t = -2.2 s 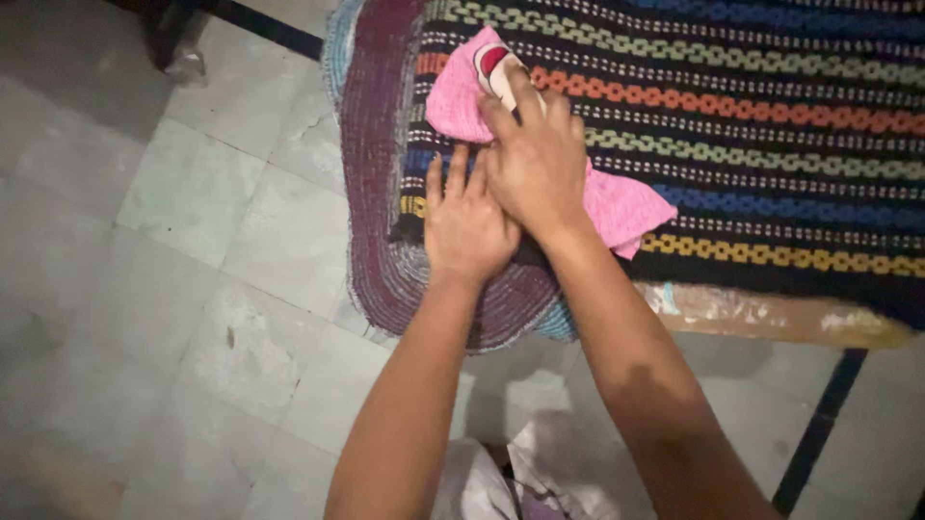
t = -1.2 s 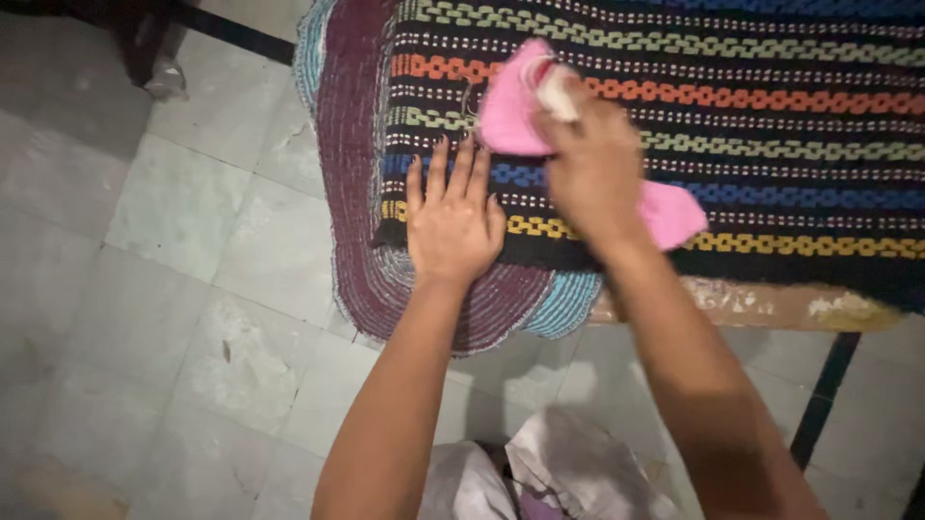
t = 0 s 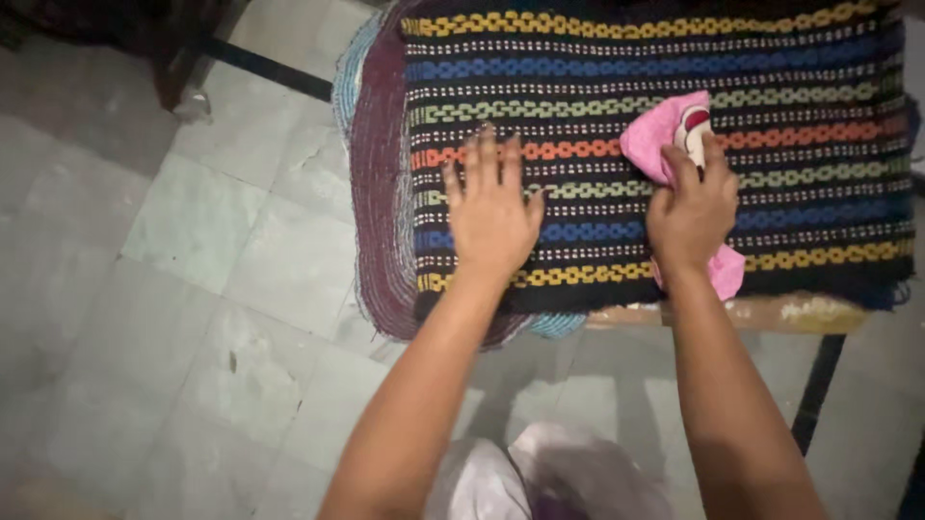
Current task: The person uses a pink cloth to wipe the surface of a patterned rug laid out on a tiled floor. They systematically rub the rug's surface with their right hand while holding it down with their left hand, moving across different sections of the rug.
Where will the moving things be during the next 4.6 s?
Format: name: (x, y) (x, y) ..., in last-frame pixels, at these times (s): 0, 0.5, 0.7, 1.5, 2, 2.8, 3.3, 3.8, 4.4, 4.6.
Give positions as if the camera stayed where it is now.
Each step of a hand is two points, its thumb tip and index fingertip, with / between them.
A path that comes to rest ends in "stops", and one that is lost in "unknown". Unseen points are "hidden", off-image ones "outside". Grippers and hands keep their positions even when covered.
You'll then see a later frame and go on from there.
pink cloth: (682, 181) (545, 128) (583, 95) (557, 74) (542, 122) (605, 145) (619, 128) (759, 143) (739, 132) (736, 125)
black rug with multicolored stripes: (658, 147) (657, 127) stops
left hand: (540, 192)/(508, 133) (545, 180)/(517, 131) (545, 173)/(521, 123) (543, 175)/(522, 126) (544, 179)/(512, 129) (538, 176)/(516, 128) stops
right hand: (672, 187)/(668, 151) (526, 124)/(498, 97) (574, 83)/(549, 45) (549, 77)/(518, 35) (521, 128)/(502, 93) (590, 148)/(575, 111) (604, 130)/(587, 91) (744, 137)/(740, 105) (740, 144)/(738, 107) (723, 139)/(720, 94)

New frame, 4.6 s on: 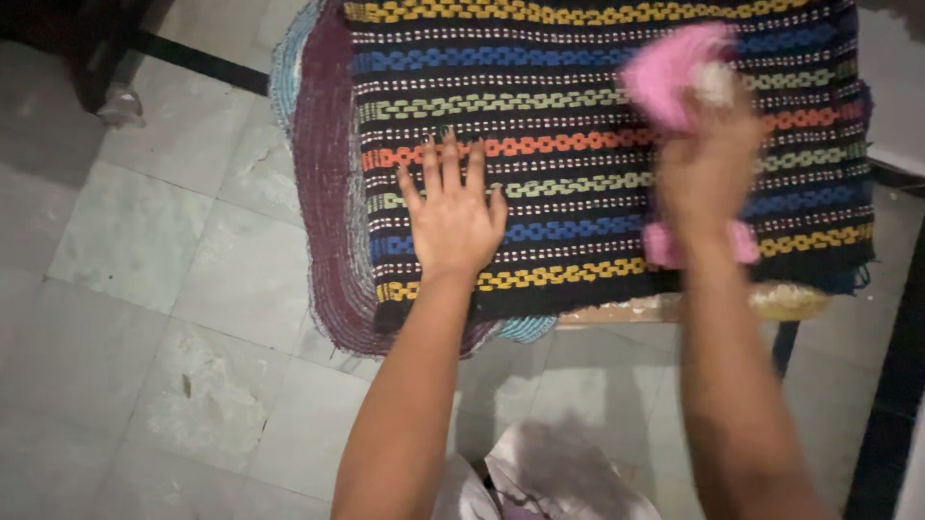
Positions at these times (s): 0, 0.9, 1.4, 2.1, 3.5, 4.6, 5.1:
pink cloth: (694, 136) (657, 155) (662, 153) (661, 156) (523, 154) (652, 133) (666, 149)
right hand: (681, 149)/(677, 105) (653, 169)/(649, 131) (656, 168)/(652, 129) (652, 164)/(652, 123) (492, 157)/(471, 123) (637, 129)/(640, 88) (651, 149)/(651, 111)

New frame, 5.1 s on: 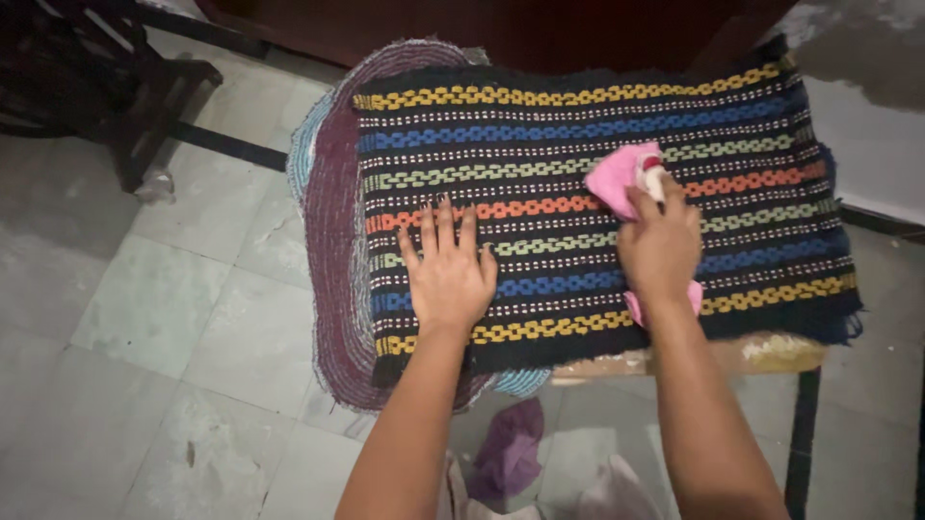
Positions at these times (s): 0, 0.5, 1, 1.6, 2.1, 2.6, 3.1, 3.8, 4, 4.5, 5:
pink cloth: (645, 222) (640, 267) (608, 253) (585, 254) (685, 227) (779, 250) (644, 232) (632, 237) (555, 230) (536, 165) (481, 176)
left hand: (484, 251)/(464, 209) (552, 264)/(537, 217) (559, 271)/(539, 225) (557, 276)/(542, 230) (563, 271)/(545, 224) (561, 271)/(543, 221) (560, 272)/(543, 219) (506, 247)/(484, 202) (509, 247)/(488, 214) (506, 236)/(485, 191) (511, 240)/(486, 197)
right hand: (632, 222)/(629, 189) (624, 269)/(626, 236) (592, 250)/(580, 213) (567, 252)/(552, 214) (688, 233)/(681, 196) (777, 248)/(778, 216) (625, 219)/(618, 185) (604, 214)/(598, 181) (532, 229)/(503, 200) (514, 158)/(485, 136) (451, 185)/(418, 156)

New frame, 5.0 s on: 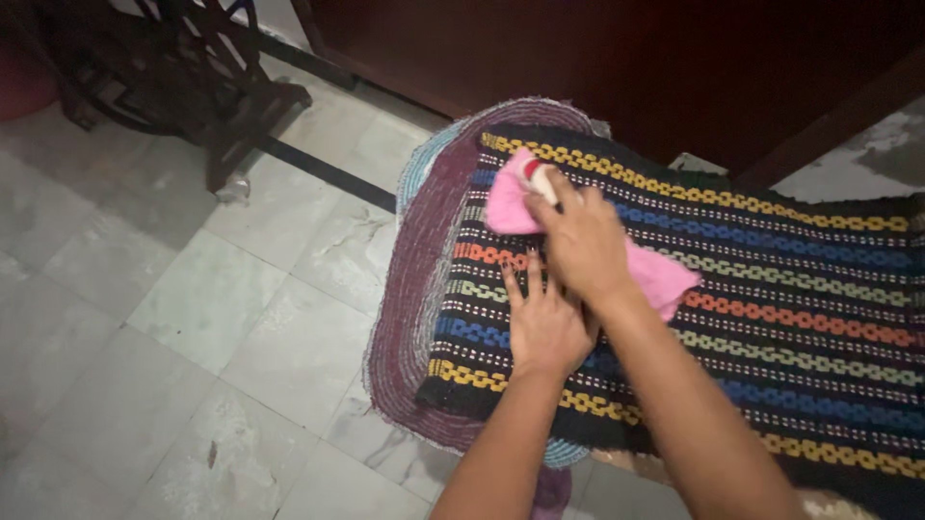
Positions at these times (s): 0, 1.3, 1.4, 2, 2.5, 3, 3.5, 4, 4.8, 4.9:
pink cloth: (578, 234) outside outside outside (733, 339) (824, 345) (750, 308) (689, 303) (776, 322) (841, 338)
black rug with multicolored stripes: (697, 300) (697, 300) (697, 300) (701, 313) (693, 336) (700, 329) stops
left hand: (597, 301)/(576, 254) (587, 309)/(576, 260) (577, 305)/(570, 264) (473, 289)/(464, 239) (639, 314)/(618, 265) (635, 317)/(618, 270) (633, 313)/(615, 266) (629, 314)/(611, 271) (635, 315)/(620, 267) (634, 314)/(619, 267)
right hand: (544, 238)/(518, 206) outside outside outside (726, 324)/(732, 276) (829, 327)/(829, 293) (746, 300)/(737, 261) (662, 283)/(639, 247) (767, 319)/(748, 275) (846, 334)/(839, 296)

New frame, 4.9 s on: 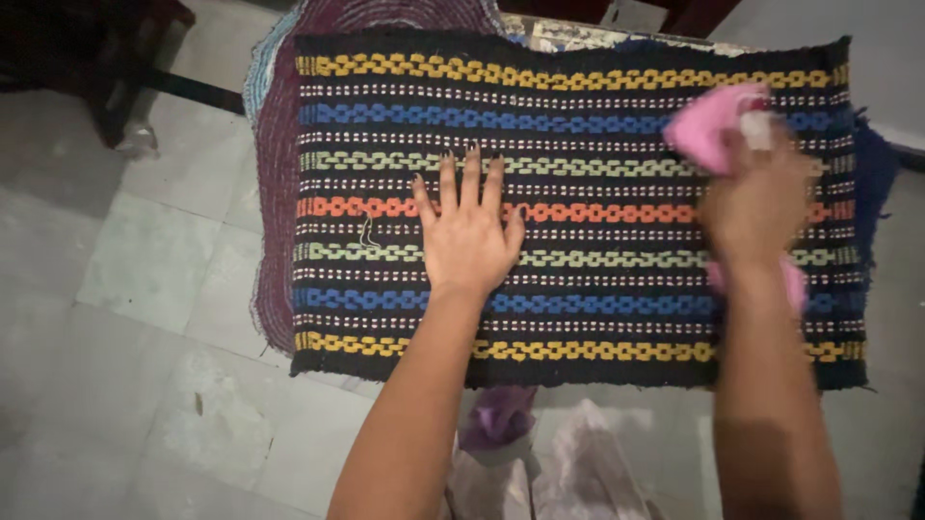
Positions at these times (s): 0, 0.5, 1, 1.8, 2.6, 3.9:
pink cloth: (737, 188) (620, 204) (723, 165) (706, 244) (819, 290) outside
black rug with multicolored stripes: (574, 214) (574, 214) (574, 214) (574, 214) (574, 214) (547, 219)
blue and white striped mat: (872, 176) (872, 176) (872, 176) (872, 176) (872, 176) (800, 206)
left hand: (516, 208)/(494, 159) (512, 211)/(492, 162) (513, 210)/(491, 163) (518, 210)/(497, 161) (518, 207)/(495, 159) (754, 293)/(753, 250)
right hand: (743, 183)/(735, 141) (599, 184)/(582, 144) (731, 177)/(735, 135) (715, 241)/(697, 198) (802, 296)/(865, 241) (903, 308)/outside

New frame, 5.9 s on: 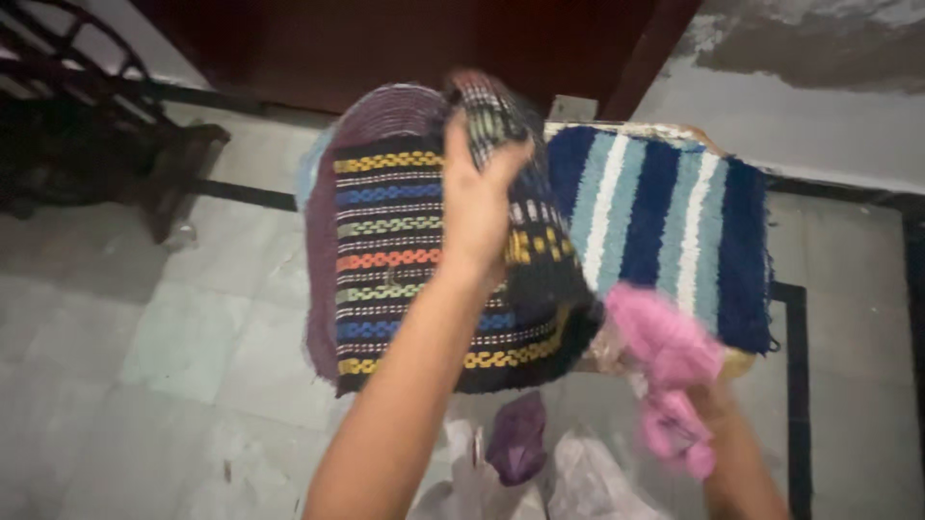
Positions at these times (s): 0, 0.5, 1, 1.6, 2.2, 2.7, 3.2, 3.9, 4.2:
pink cloth: (671, 370) (395, 453) (713, 303) (649, 296) (555, 288) (524, 262) (474, 213) (456, 213) (459, 197)
black rug with multicolored stripes: (465, 251) (622, 112) (542, 153) (581, 243) stops
right hand: (603, 353)/(583, 323) (404, 405)/(393, 378) (742, 277)/(754, 248) (678, 301)/(677, 268) (547, 280)/(544, 239) (516, 258)/(509, 216) (461, 218)/(433, 197) (435, 206)/(413, 183) (435, 187)/(421, 167)

